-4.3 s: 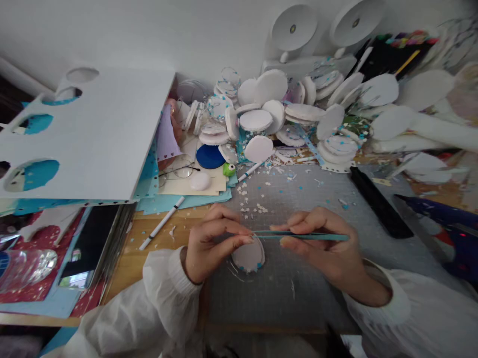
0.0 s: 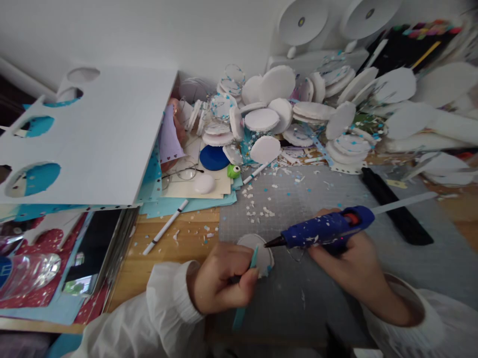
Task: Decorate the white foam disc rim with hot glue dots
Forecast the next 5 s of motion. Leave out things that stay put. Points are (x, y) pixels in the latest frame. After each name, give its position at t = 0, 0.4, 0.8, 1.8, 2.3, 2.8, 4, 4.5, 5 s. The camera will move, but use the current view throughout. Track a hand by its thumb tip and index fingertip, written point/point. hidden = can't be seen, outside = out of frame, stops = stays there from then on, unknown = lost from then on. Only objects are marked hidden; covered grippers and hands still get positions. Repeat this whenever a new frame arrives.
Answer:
teal tweezers: (247, 285) (247, 286) (247, 286) (246, 298) outside outside (333, 243) (314, 261) (310, 267)
blue hot glue gun: (327, 229) (327, 229) (327, 230) (371, 207) (470, 228) (461, 221) stops
tiny white decorative piece: (260, 246) (260, 246) (260, 246) (246, 269) (236, 287) hidden (284, 240) (269, 257) (268, 257)
left hand: (260, 275)/(234, 280) (259, 276)/(234, 280) (259, 277)/(233, 281) (262, 286)/(231, 299) (253, 349)/outside (275, 319)/(282, 356) (261, 278)/(270, 248) (258, 273)/(257, 256) (258, 272)/(256, 256)
right hand: (310, 237)/(312, 237) (310, 237)/(309, 232) (310, 237)/(310, 232) (347, 217)/(365, 224) (459, 245)/outside (427, 334)/(477, 349) (316, 231)/(328, 240) (292, 251)/(306, 257) (288, 260)/(302, 263)

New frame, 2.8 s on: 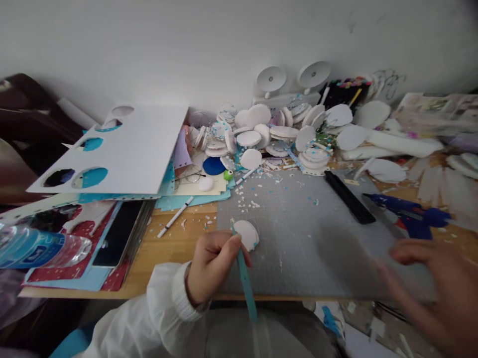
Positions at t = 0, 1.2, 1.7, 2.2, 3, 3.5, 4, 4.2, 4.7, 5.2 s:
teal tweezers: (243, 273) (293, 214) (282, 228) (280, 233) (281, 232) (281, 237) stops
tiny white decorative piece: hidden (262, 217) (253, 230) (252, 231) hidden hidden hidden hidden hidden hidden
left hand: (243, 233)/(252, 269) (247, 246)/(252, 223) (245, 244)/(245, 232) stops
right hand: (351, 265)/(373, 265) (282, 207)/(291, 213) (269, 225)/(277, 226) (267, 232)/(274, 231) (268, 231)/(276, 230) (267, 237)/(275, 234) stops

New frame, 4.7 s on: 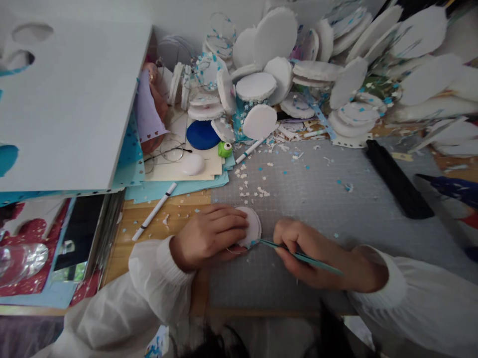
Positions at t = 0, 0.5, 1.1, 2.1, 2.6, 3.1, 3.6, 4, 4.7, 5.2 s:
teal tweezers: (302, 258) (302, 255) (303, 255) (304, 253) (302, 249) (328, 225) (350, 202) (347, 202) (328, 201) (321, 205)
white foam disc with blue-dotted rim: (245, 228) (245, 228) (245, 228) (245, 228) (245, 228) (243, 226) (243, 226) (239, 220) (236, 217) (238, 225)
left hand: (249, 250)/(249, 237) (249, 251)/(249, 238) (250, 252)/(250, 237) (248, 251)/(250, 237) (246, 246)/(258, 239) (247, 250)/(254, 236) (242, 258)/(249, 227) (241, 241)/(240, 198) (235, 241)/(224, 191) (242, 254)/(229, 195)
right hand: (280, 251)/(293, 255) (279, 249)/(292, 252) (281, 248)/(295, 250) (283, 245)/(297, 251) (280, 239)/(293, 244) (305, 214)/(321, 221) (327, 192)/(336, 194) (322, 190)/(333, 192) (302, 197)/(307, 197) (298, 199)/(307, 205)

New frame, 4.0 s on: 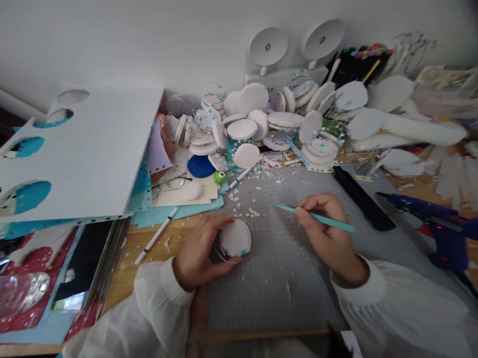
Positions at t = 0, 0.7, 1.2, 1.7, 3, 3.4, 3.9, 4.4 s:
teal tweezers: (317, 218) (304, 217) (300, 222) (306, 200) (291, 241) (293, 241) (303, 227) (241, 249)
white foam disc with blue-dotted rim: (235, 240) (232, 236) (234, 244) (243, 255) (249, 263) stops
left hand: (238, 258)/(234, 218) (232, 258)/(221, 213) (238, 270)/(225, 216) (249, 291)/(245, 229) (245, 243)/(248, 241) (246, 245)/(249, 244) (243, 244)/(251, 244) (234, 257)/(249, 269)
right hand: (298, 209)/(306, 211) (285, 216)/(288, 215) (282, 217)/(288, 222) (291, 198)/(295, 202) (283, 245)/(295, 247) (283, 244)/(296, 245) (295, 230)/(309, 230) (256, 269)/(255, 292)

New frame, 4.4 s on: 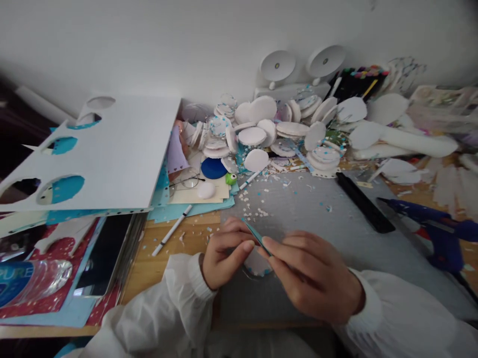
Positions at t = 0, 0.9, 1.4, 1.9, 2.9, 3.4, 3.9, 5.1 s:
teal tweezers: (258, 238) (244, 246) (243, 260) (246, 261) (250, 253) stops
blue hot glue gun: (433, 223) (433, 223) (436, 222) (434, 225) (315, 217) stops
tiny blue decorative piece: hidden hidden (252, 219) (259, 225) (262, 225) stops
left hand: (252, 244)/(263, 256) (239, 222)/(249, 242) (251, 242)/(246, 266) (259, 245)/(250, 266) (261, 242)/(242, 256) (260, 243)/(241, 255) stops

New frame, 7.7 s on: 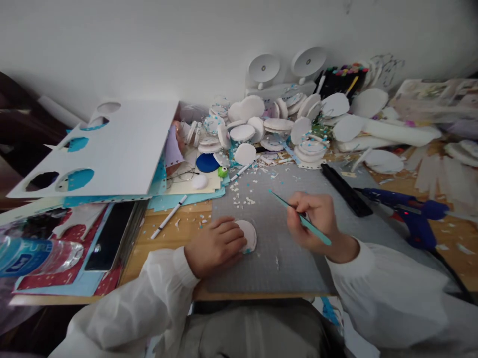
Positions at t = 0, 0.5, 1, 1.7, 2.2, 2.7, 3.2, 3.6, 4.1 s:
teal tweezers: (302, 219) (293, 215) (288, 221) (285, 226) (283, 236) (285, 234) (296, 216) (298, 217) (300, 216)
white foam disc with blue-dotted rim: (243, 237) (243, 224) (244, 224) (245, 223) (245, 223) (245, 224) (244, 224) (244, 224) (244, 216)
tiny blue decorative piece: (271, 192) (261, 209) (257, 223) (255, 226) stops
left hand: (244, 253)/(248, 244) (244, 235)/(250, 230) (242, 234)/(253, 230) (244, 233)/(250, 231) (244, 233)/(250, 231) (244, 234)/(250, 231) (244, 234)/(256, 226) (244, 234)/(255, 226) (238, 228)/(244, 219)
right hand: (288, 210)/(300, 222) (281, 210)/(290, 210) (276, 220)/(284, 215) (271, 228)/(278, 220) (270, 232)/(281, 233) (271, 230)/(279, 230) (281, 211)/(298, 213) (283, 212)/(298, 212) (285, 211)/(302, 212)

